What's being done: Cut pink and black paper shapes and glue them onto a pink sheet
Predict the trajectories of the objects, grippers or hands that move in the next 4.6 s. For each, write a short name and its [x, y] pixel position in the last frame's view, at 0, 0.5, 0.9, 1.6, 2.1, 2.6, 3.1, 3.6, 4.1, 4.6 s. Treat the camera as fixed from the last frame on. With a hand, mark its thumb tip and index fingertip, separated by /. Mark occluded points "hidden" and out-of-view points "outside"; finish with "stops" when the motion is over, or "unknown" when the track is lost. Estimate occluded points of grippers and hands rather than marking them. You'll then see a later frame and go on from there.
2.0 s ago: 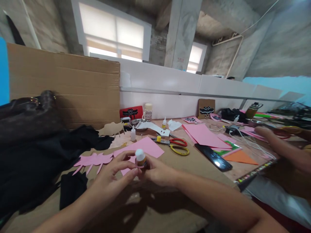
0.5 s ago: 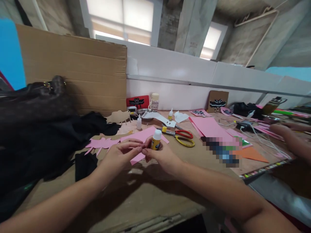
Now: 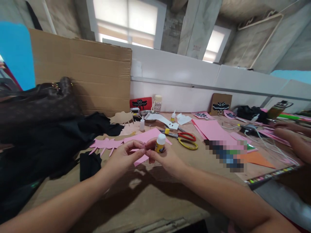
yellow glue stick: [160, 144] [160, 146] [161, 144] [162, 151] [164, 158] [163, 159] [162, 156] [165, 149] [166, 145] [162, 158]
small curved pink paper cutout: [145, 150] [144, 151] [145, 150] [156, 163] [156, 165] [157, 165] [157, 165] [157, 159] [158, 156] [157, 166]
right hand: [142, 153]/[146, 147] [144, 156]/[145, 150] [147, 154]/[145, 149] [155, 162]/[159, 163] [157, 165]/[161, 167] [158, 166]/[160, 168] [159, 165]/[158, 166] [158, 159]/[162, 160] [158, 155]/[162, 156] [154, 167]/[159, 168]

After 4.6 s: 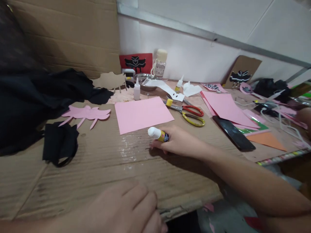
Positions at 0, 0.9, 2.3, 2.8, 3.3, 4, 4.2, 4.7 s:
yellow glue stick: [160, 135] [160, 136] [159, 137] [177, 127] [162, 141] stops
right hand: [149, 146]/[156, 146] [151, 144]/[157, 145] [163, 138]/[153, 136] [160, 135]/[167, 130] [162, 143]/[160, 139] stops

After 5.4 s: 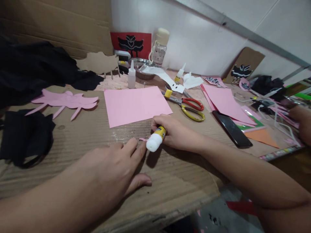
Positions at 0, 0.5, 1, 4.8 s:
yellow glue stick: [157, 137] [157, 137] [156, 137] [168, 105]
left hand: [145, 176]/[144, 150] [142, 176]/[138, 152] [130, 177]/[146, 163] [149, 184]/[152, 162]
right hand: [160, 137]/[157, 133] [158, 137]/[156, 133] [161, 137]/[156, 133] [162, 113]/[157, 95]

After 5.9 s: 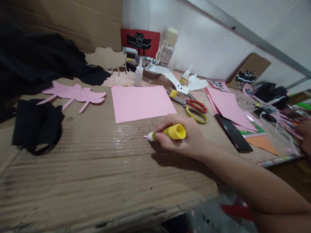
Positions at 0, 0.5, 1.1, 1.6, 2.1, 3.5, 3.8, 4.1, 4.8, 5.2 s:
yellow glue stick: [168, 133] [167, 133] [167, 130] [167, 131] [167, 129] [186, 124] [177, 104] [168, 112] [163, 142] [183, 179]
small curved pink paper cutout: [146, 137] [146, 137] [146, 137] [146, 137] [147, 137] [152, 139] [153, 139] [146, 132] [135, 119] [135, 117]
right hand: [154, 135]/[158, 137] [153, 135]/[158, 138] [152, 134]/[157, 136] [153, 134]/[158, 135] [154, 131]/[159, 132] [170, 119]/[173, 126] [168, 117]/[162, 107] [167, 132]/[159, 127] [179, 172]/[168, 157] [250, 207]/[204, 187]

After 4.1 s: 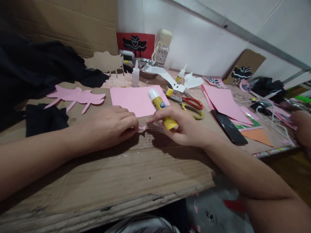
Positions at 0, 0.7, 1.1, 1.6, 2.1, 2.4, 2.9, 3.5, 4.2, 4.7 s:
yellow glue stick: [162, 109] [158, 135] [175, 165] [180, 113] [161, 124] [160, 128] [165, 122] [163, 125] [162, 126] [172, 118]
small curved pink paper cutout: [143, 128] [133, 117] [133, 115] [148, 131] [142, 131] [142, 132] [144, 132] [146, 133] stops
left hand: [136, 128]/[132, 131] [128, 118]/[125, 119] [131, 116]/[126, 117] [142, 131]/[138, 132] stops
right hand: [163, 127]/[154, 123] [172, 160]/[163, 149] [227, 180]/[195, 171] [183, 97]/[163, 106] [154, 125]/[152, 126] [152, 131]/[150, 131] [159, 123]/[155, 124] [154, 126]/[153, 127] [154, 127]/[152, 128] [164, 116]/[162, 121]

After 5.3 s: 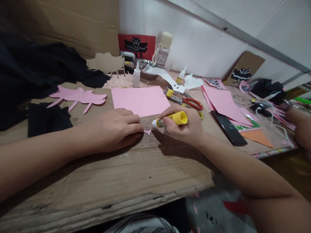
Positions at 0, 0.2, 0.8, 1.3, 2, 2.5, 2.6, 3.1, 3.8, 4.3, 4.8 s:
yellow glue stick: [169, 120] [171, 123] [163, 126] [162, 126] [161, 123] [160, 123] [160, 123] [157, 122] [159, 123] [162, 122] [161, 121]
left hand: [141, 133]/[141, 133] [141, 134]/[142, 133] [142, 132]/[143, 131] [141, 132]/[144, 130] [143, 138]/[144, 138] stops
right hand: [161, 120]/[160, 123] [162, 121]/[160, 125] [154, 127]/[153, 129] [152, 128]/[153, 126] [153, 123]/[153, 124] [150, 125]/[152, 125] [150, 126]/[152, 124] [150, 126]/[149, 122] [150, 126]/[151, 124] stops

